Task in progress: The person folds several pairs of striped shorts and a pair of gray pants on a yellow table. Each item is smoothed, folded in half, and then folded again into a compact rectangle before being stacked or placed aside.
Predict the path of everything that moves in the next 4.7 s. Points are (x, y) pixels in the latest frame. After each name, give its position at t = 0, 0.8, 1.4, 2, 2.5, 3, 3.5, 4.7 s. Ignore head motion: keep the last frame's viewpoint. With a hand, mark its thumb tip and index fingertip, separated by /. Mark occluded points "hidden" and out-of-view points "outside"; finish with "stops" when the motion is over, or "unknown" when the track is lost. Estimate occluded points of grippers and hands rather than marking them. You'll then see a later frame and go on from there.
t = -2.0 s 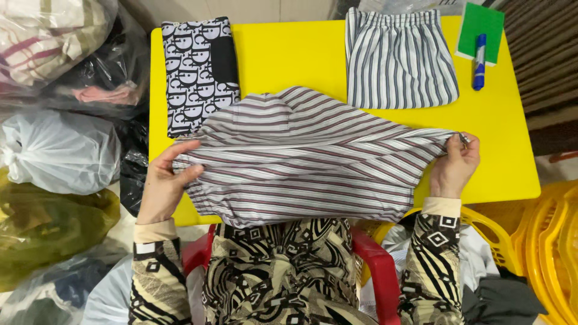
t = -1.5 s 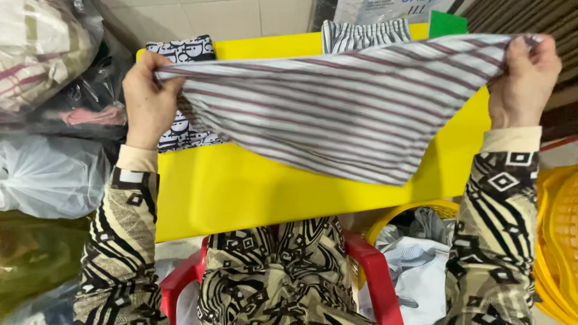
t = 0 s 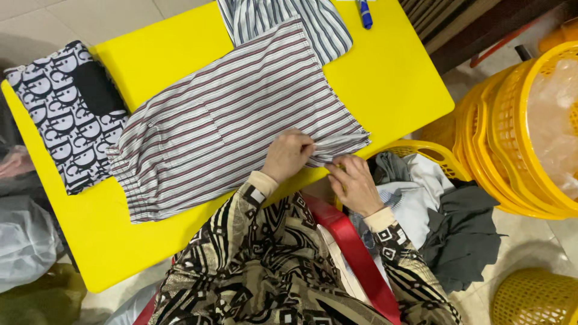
left hand: (313, 148)/(310, 147) (306, 152)/(308, 150) (314, 191)/(321, 172) (246, 143)/(250, 128) (139, 101)/(133, 104) (153, 109)/(139, 103) (166, 118)/(153, 102) (296, 176)/(302, 167)
right hand: (332, 178)/(328, 166) (315, 180)/(318, 170) (362, 146)/(374, 131) (337, 139)/(342, 117) (326, 155)/(332, 121) (282, 68)/(284, 40) (295, 37)/(290, 11) (341, 179)/(341, 149)

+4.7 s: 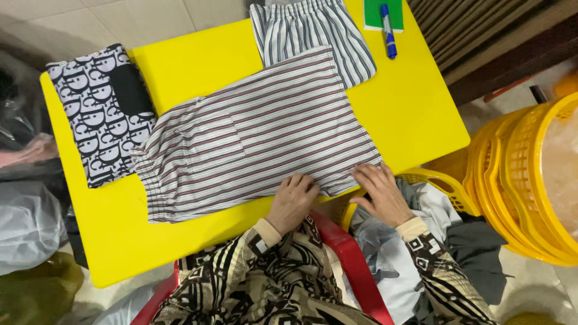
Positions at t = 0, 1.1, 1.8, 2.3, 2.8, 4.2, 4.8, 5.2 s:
white shorts with maroon stripes: (264, 143) (262, 143) (264, 141) (255, 138) (261, 137) (252, 133) (250, 146) (265, 178)
left hand: (307, 194)/(314, 185) (318, 196)/(320, 182) (311, 192)/(324, 182) (310, 197)/(325, 185) (318, 186)/(321, 178) (144, 183)/(118, 176) (155, 214)/(136, 179) (193, 263)/(204, 249)
right hand: (351, 201)/(354, 172) (359, 128)/(359, 113) (357, 98)/(362, 92) (336, 146)/(334, 123) (350, 195)/(349, 166) (220, 217)/(218, 198) (184, 222)/(178, 202) (247, 279)/(234, 259)

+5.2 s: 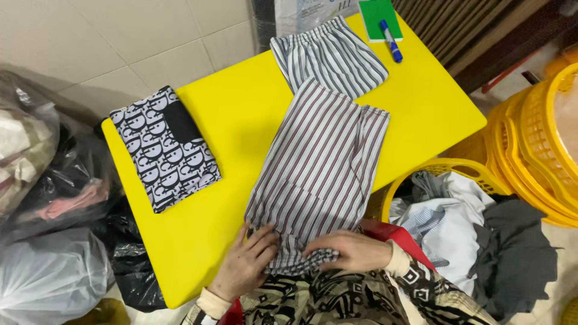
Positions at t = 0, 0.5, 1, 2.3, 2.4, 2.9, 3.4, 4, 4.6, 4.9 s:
white shorts with maroon stripes: (318, 176) (320, 169) (344, 146) (340, 137) (339, 137) (334, 147) (339, 150) (352, 124) (329, 59) (332, 57)
left hand: (263, 267)/(274, 250) (281, 241)/(301, 224) (317, 188)/(320, 169) (323, 135)/(320, 116) (313, 130)/(312, 115) (289, 164)/(278, 152) (303, 149)/(289, 147) (297, 140)/(297, 115) (303, 86)/(285, 65) (305, 90)/(283, 63)
right hand: (321, 271)/(304, 254) (342, 166)/(347, 143) (341, 234)/(371, 190) (361, 143)/(376, 127) (367, 144)/(388, 130) (382, 142)/(389, 135) (375, 151)/(386, 149) (395, 122)/(380, 101) (369, 57)/(367, 36) (378, 61)/(387, 37)

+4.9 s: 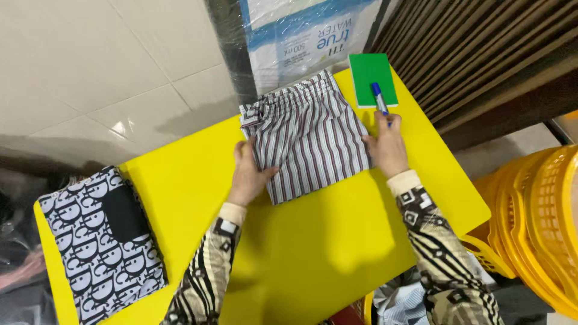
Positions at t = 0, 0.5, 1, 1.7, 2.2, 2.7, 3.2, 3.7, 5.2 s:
white shorts with maroon stripes: (307, 140) (307, 137) (307, 148) (318, 165) stops
dark gray garment with drawstrings: outside outside outside outside outside outside outside (265, 312) (283, 317)
left hand: (275, 169)/(250, 136) (258, 135)/(248, 114) (250, 173)/(228, 154) (387, 323)/(390, 304) outside outside outside/(375, 312) (128, 308)/(140, 295) outside
right hand: (365, 137)/(377, 111) (324, 182)/(320, 155) (323, 187)/(328, 157) (371, 318)/(377, 302) outside outside outside (360, 247)/(369, 232) (399, 283)/(383, 273)

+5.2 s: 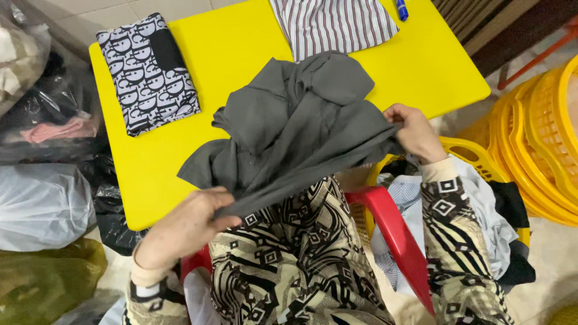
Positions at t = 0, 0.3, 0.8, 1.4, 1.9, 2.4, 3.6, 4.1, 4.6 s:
dark gray garment with drawstrings: (294, 135) (289, 133) (302, 117) (305, 113) (271, 117) (275, 86) (270, 119) (270, 107) (268, 105)
left hand: (240, 221)/(234, 203) (162, 117)/(161, 120) (288, 145)/(272, 120) (202, 66)/(209, 67) (253, 130)/(243, 125) (181, 96)/(183, 99) (175, 92)/(186, 101) (246, 127)/(233, 121) (160, 101)/(164, 105)
right hand: (397, 129)/(384, 117) (401, 96)/(392, 95) (356, 126)/(366, 115) (389, 70)/(385, 56) (323, 103)/(339, 95) (373, 45)/(370, 49) (322, 71)/(324, 69) (283, 118)/(289, 107) (343, 3)/outside

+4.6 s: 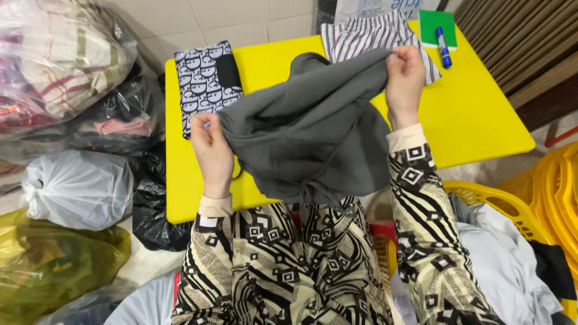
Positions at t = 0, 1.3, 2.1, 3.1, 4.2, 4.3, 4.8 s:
dark gray garment with drawstrings: (312, 131) (318, 137) (320, 143) (326, 139) (297, 155) stops
left hand: (216, 116)/(218, 119) (282, 162)/(269, 142) (312, 131)/(293, 104) (261, 125)/(268, 123) (286, 143)/(268, 128) (295, 141)/(283, 131) (291, 141)/(279, 132)
right hand: (389, 51)/(392, 46) (305, 146)/(308, 146) (351, 119)/(345, 117) (300, 173)/(302, 165) (357, 119)/(365, 109) (353, 129)/(359, 124) (353, 127)/(366, 111)

